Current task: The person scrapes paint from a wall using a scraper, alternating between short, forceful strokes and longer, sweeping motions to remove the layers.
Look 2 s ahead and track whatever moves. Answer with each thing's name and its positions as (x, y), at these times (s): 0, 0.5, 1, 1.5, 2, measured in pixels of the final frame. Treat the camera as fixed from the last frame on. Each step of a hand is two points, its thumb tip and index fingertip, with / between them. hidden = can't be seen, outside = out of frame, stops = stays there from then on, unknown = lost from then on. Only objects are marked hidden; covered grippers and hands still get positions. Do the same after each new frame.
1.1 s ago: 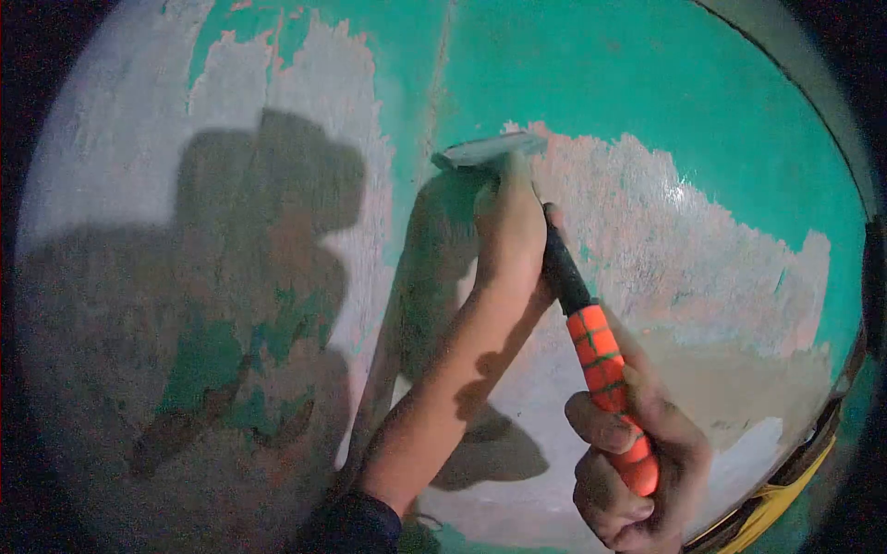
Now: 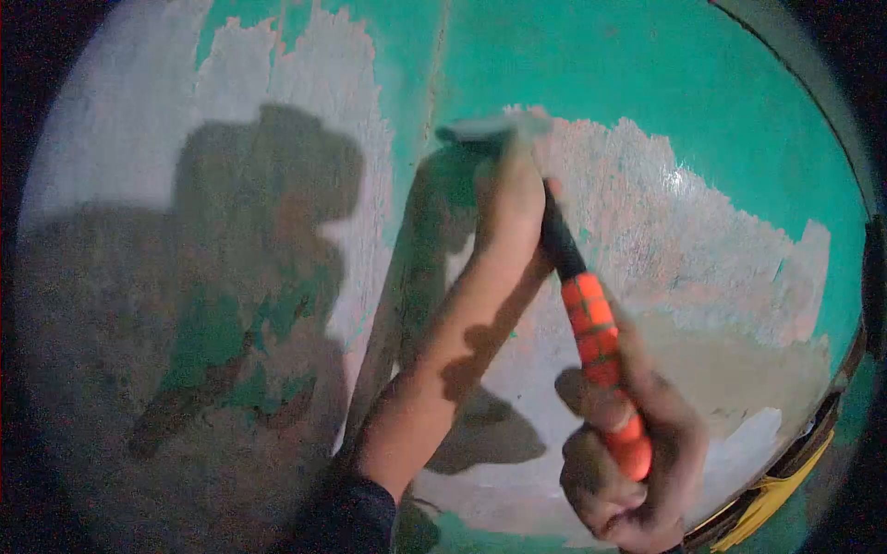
orange-handled paint scraper: (568, 266) (574, 268) (574, 265) (559, 320) (515, 410)
left hand: (517, 124)/(540, 151) (522, 131)/(542, 160) (519, 118)/(542, 143) (518, 168)/(535, 204) (497, 311)/(512, 333)
right hand: (650, 352)/(590, 292) (649, 356)/(599, 296) (650, 349)/(602, 286) (617, 400)/(578, 352) (533, 474)/(532, 437)

